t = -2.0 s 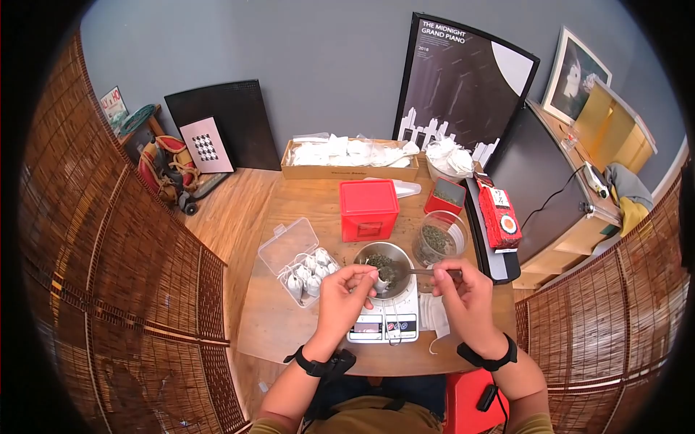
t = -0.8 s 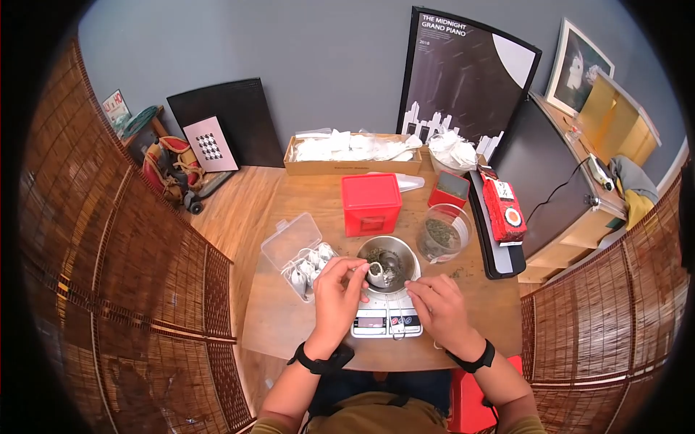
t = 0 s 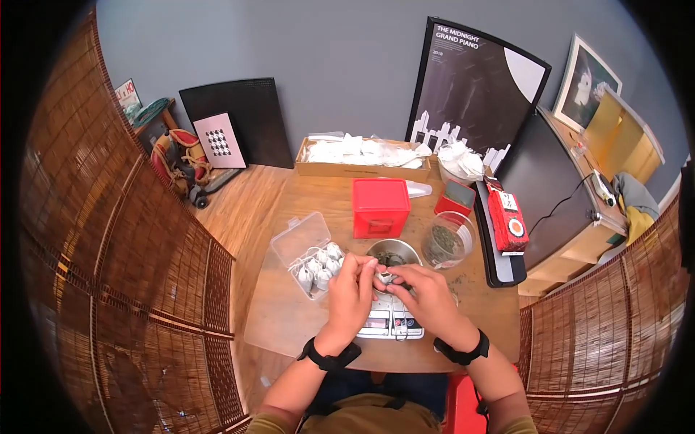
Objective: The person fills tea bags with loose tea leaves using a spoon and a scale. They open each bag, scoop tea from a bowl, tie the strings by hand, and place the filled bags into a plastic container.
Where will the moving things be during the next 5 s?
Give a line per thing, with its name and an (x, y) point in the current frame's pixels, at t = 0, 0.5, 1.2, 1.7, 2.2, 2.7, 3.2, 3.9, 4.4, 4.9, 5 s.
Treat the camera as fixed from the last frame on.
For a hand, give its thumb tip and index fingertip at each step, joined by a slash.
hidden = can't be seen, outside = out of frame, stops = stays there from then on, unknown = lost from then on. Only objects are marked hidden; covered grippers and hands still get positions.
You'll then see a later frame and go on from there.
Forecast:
white drawstring tea bag: (383, 279) (382, 277) (373, 282) (356, 266) (307, 289) (314, 288) stops
metal spoon: (406, 283) (406, 283) (406, 283) (406, 283) (406, 283) (406, 283) (406, 283) (407, 282) (373, 319) (334, 309) (337, 307)
left hand: (375, 264)/(374, 264) (377, 266)/(376, 256) (366, 270)/(363, 260) (398, 330)/(394, 322) (368, 342)/(363, 338) (376, 361)/(371, 356) (402, 358)/(395, 349) (387, 357)/(376, 343) (387, 324)/(401, 324) (337, 308)/(352, 324) (342, 310)/(355, 327)
right hand: (392, 290)/(392, 268) (375, 287)/(378, 266) (377, 288)/(376, 277) (376, 266)/(374, 259) (312, 286)/(313, 283) (356, 318)/(351, 304) (428, 380)/(431, 377) (417, 307)/(418, 292) (409, 344)/(404, 333) (400, 312)/(390, 311) (410, 308)/(397, 312)

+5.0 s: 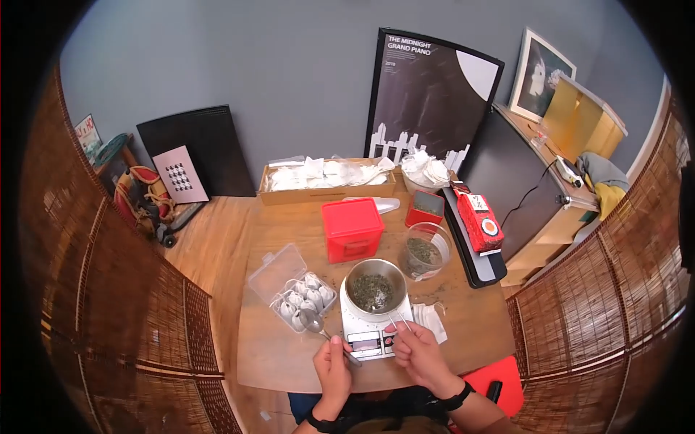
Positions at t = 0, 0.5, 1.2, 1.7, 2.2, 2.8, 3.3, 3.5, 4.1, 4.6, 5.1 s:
white drawstring tea bag: (299, 321) (299, 321) (299, 321) (299, 321) (299, 321) (299, 321) (298, 318) (296, 319) (401, 358) (424, 369) (416, 365)
metal spoon: (326, 335) (331, 339) (335, 339) (325, 342) (322, 339) (360, 347) (391, 292) stops
steel bowl with wire handle: (376, 286) (451, 225) (446, 236) (381, 282) stops
left hand: (332, 338)/(348, 352) (339, 340)/(352, 354) (343, 341)/(356, 355) (332, 343)/(348, 356) (329, 342)/(346, 355) (373, 354)/(392, 359) (305, 318)/(294, 316) (300, 318)/(294, 315) (402, 364)/(399, 358) (418, 371)/(423, 364) (407, 367)/(409, 363)
right hand: (400, 325)/(387, 330) (467, 266)/(462, 267) (455, 287)/(449, 288) (394, 322)/(383, 328) (393, 332)/(381, 330) (393, 378)/(395, 365) (405, 314)/(410, 312) (405, 315)/(411, 311) (411, 370)/(415, 359) (430, 374)/(434, 368) (422, 369)/(429, 361)

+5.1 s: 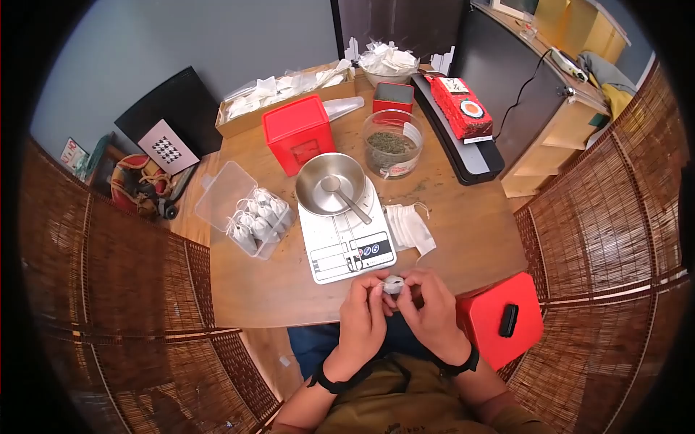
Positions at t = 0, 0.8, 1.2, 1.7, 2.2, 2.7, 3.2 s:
white drawstring tea bag: (393, 285) (396, 289) (391, 291) (390, 288) (389, 290) (400, 296) (431, 117)
left hand: (379, 288)/(383, 283) (389, 299)/(389, 287) (382, 295)/(385, 283) (375, 293)/(378, 287) (385, 302)/(378, 271) (396, 306)/(382, 276) (336, 287)/(320, 271)
right hand: (400, 290)/(407, 280) (405, 291)/(410, 282) (398, 288)/(399, 279) (398, 286)/(397, 281) (395, 292)/(392, 278) (391, 316)/(399, 282) (432, 138)/(438, 117)

